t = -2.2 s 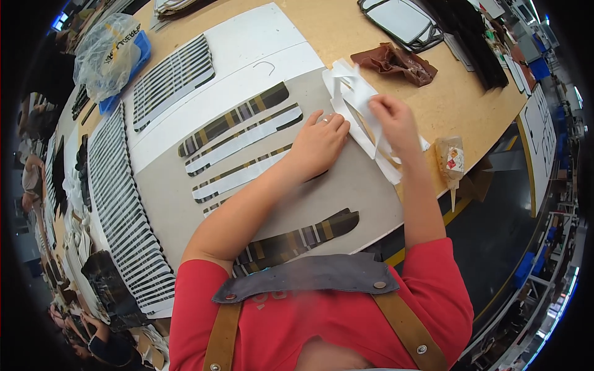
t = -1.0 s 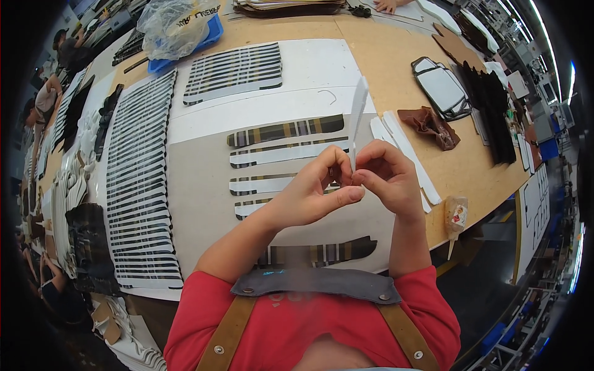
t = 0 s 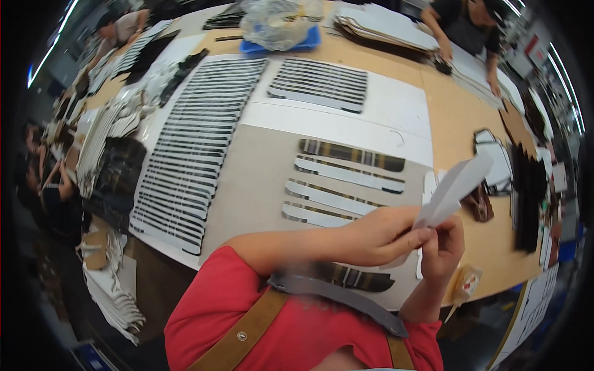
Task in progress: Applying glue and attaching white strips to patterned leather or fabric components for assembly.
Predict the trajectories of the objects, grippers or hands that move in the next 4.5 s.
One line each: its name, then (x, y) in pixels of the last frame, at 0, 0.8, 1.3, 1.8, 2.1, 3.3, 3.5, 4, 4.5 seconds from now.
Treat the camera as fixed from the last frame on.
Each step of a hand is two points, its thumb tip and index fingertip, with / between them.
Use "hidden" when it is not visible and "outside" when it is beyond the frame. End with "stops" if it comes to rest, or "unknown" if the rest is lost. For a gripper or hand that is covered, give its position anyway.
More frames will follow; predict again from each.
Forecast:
white strip: (447, 195) (418, 189) (427, 213) (431, 215) (432, 213) (420, 205) (423, 207) (423, 209) (418, 215)
white strip: (469, 178) (451, 196) hidden hidden hidden hidden hidden (446, 172) (441, 169)
left hand: (423, 237)/(424, 233) (417, 244)/(422, 229) (414, 246)/(415, 237) (415, 250)/(411, 239) (415, 249)/(409, 237) (409, 248)/(409, 234) (410, 248)/(410, 228) (408, 246)/(412, 229) (406, 244)/(412, 225)
right hand: (423, 230)/(432, 224) (424, 234)/(421, 212) (429, 234)/(429, 212) (428, 235)/(427, 209) (425, 236)/(423, 208) (420, 236)/(425, 222) (417, 235)/(426, 220) stops

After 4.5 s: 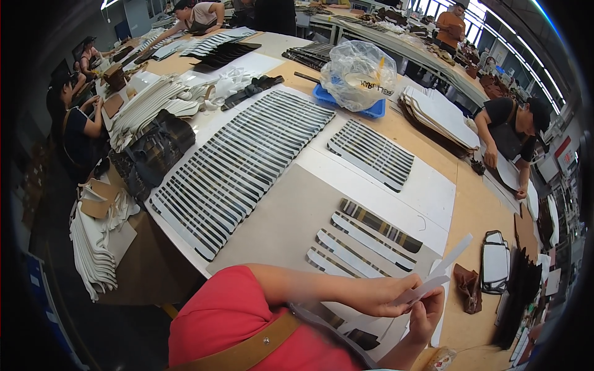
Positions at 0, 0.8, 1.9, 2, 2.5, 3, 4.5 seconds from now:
white strip: (422, 289) (416, 284) (433, 270) (428, 271) (418, 256) (384, 218) (363, 219)
white strip: (452, 256) (445, 250) (486, 309) (485, 312) (445, 280) stops
left hand: (406, 311)/(415, 296) (407, 295)/(412, 281) (428, 283)/(431, 271) (419, 285)/(423, 272) (412, 278)/(413, 271) (374, 200)/(374, 198) (338, 202)/(340, 201)
right hand: (415, 303)/(427, 292) (404, 296)/(416, 285) (475, 322)/(475, 325) (474, 324)/(475, 327) (429, 294)/(436, 296) (402, 233)/(401, 234) (387, 231)/(391, 235)

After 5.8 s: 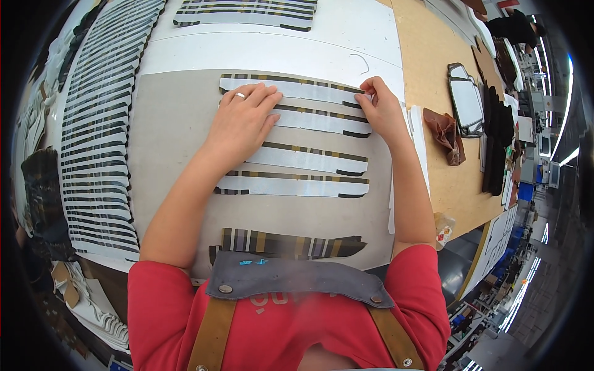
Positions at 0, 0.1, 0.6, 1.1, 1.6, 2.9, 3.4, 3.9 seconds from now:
plaid strip with white backing: (302, 159) (302, 159) (302, 159) (302, 159) (302, 159) (302, 159) (302, 159) (270, 150)
plaid strip with white backing: (292, 185) (292, 185) (292, 185) (292, 185) (292, 185) (292, 185) (298, 169) (269, 157)
left hand: (273, 116)/(276, 95) (273, 116)/(277, 95) (272, 115)/(279, 95) (199, 61)/(212, 54) (245, 111)/(237, 76) (273, 175)/(282, 137) (231, 182)/(232, 171) (196, 160)/(195, 143)
right hand: (357, 99)/(363, 92) (368, 100)/(373, 95) (304, 108)/(298, 93) (354, 105)/(353, 95) (324, 113)/(330, 85) (335, 168)/(341, 140) (357, 171)/(358, 167) (344, 154)/(345, 151)

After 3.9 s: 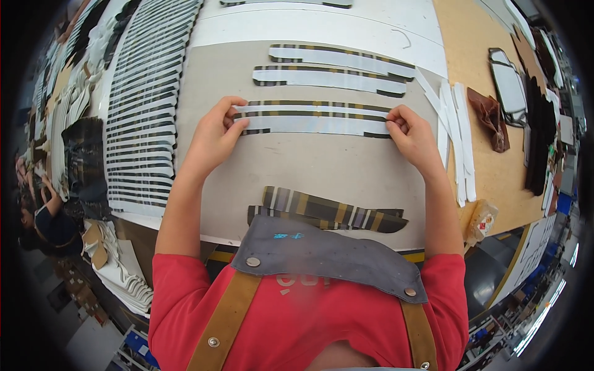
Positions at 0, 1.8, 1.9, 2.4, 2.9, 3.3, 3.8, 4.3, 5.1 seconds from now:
plaid strip with white backing: (329, 79) (329, 79) (329, 79) (329, 79) (328, 78) (333, 82) (343, 70) stops
plaid strip with white backing: (316, 108) (287, 1) stops
plaid strip with white backing: (316, 123) (288, 12) (288, 15) (287, 15) (285, 10) stops
left hand: (245, 122)/(244, 107) (223, 10)/(218, 5) (225, 12)/(221, 5) (219, 10)/(220, 4) (265, 74)/(268, 63) (268, 83)/(268, 74) (274, 66)/(274, 57) (276, 64)/(272, 55) (277, 56)/(275, 43)
right hand: (389, 125)/(390, 123) (354, 13)/(358, 16) (350, 13)/(355, 13) (351, 12)/(356, 12) (398, 73)/(405, 72) (397, 93)/(402, 88) (411, 79)/(411, 74) (410, 81)/(410, 75) (408, 79)/(403, 63)

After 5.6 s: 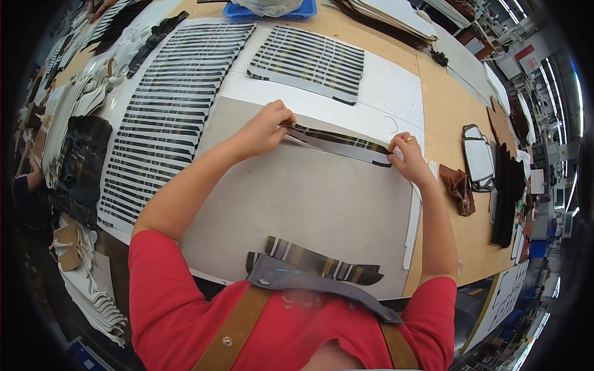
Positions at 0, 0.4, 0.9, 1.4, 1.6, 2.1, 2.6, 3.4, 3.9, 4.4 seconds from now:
white strip: (336, 138) (306, 118) (301, 101) (302, 89) (302, 90) (303, 88) (303, 88) (312, 90) stops
plaid fabric strip: (336, 136) (306, 116) (301, 100) (303, 87) (302, 89) (303, 87) (304, 86) (313, 88) stops
plaid strip with white backing: (334, 148) (304, 127) (299, 110) (299, 96) (299, 97) (300, 97) (299, 95) (304, 96) stops
plaid fabric strip: (322, 262) (322, 262) (322, 262) (322, 262) (322, 262) (322, 262) (322, 262) (322, 262) (313, 262) (329, 242)
left hand: (285, 130)/(292, 125) (249, 114)/(250, 108) (244, 102)/(245, 92) (241, 79)/(242, 67) (240, 80)/(241, 66) (240, 78)/(242, 64) (236, 73)/(239, 62) (265, 85)/(266, 70) (287, 263)/(298, 242) (281, 221)/(282, 212)
right hand: (393, 157)/(390, 146) (360, 144)/(361, 133) (353, 120)/(355, 127) (351, 105)/(353, 110) (352, 106)/(352, 108) (352, 107)/(358, 103) (351, 107)/(357, 102) (388, 124)/(395, 120) (329, 272)/(330, 254) (359, 238)/(357, 230)

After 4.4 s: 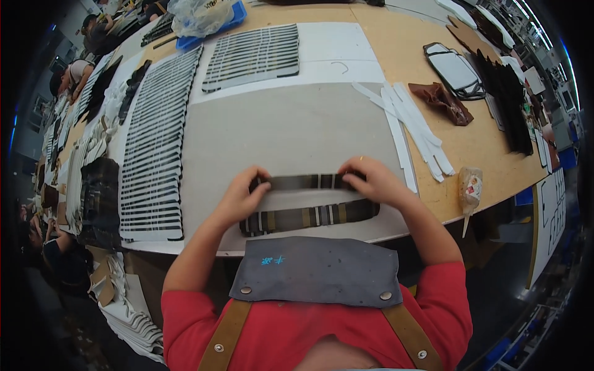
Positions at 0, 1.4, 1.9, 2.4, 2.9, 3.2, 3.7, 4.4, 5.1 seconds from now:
plaid fabric strip: (304, 182) (303, 168) stops
plaid fabric strip: (309, 216) (309, 216) (313, 221) (311, 167) (313, 143) (301, 145) stops
plaid fabric strip: hidden hidden hidden (311, 221) (311, 221) (313, 220) (317, 218) (313, 124) (315, 120)
plaid fabric strip: hidden hidden hidden hidden hidden hidden (316, 221) (309, 128) (292, 130)
left hand: (268, 187)/(266, 179) (301, 231)/(298, 213) (296, 226)/(290, 215) (270, 168)/(270, 160) (265, 152)/(263, 142) (297, 232)/(298, 214) (291, 223)/(289, 211) (275, 120)/(275, 116) (275, 112)/(277, 110)
right hand: (348, 179)/(344, 173) (334, 218)/(335, 211) (334, 214)/(336, 211) (358, 161)/(359, 153) (366, 136)/(372, 126) (331, 231)/(331, 217) (341, 216)/(342, 206) (348, 121)/(347, 116) (346, 121)/(346, 117)

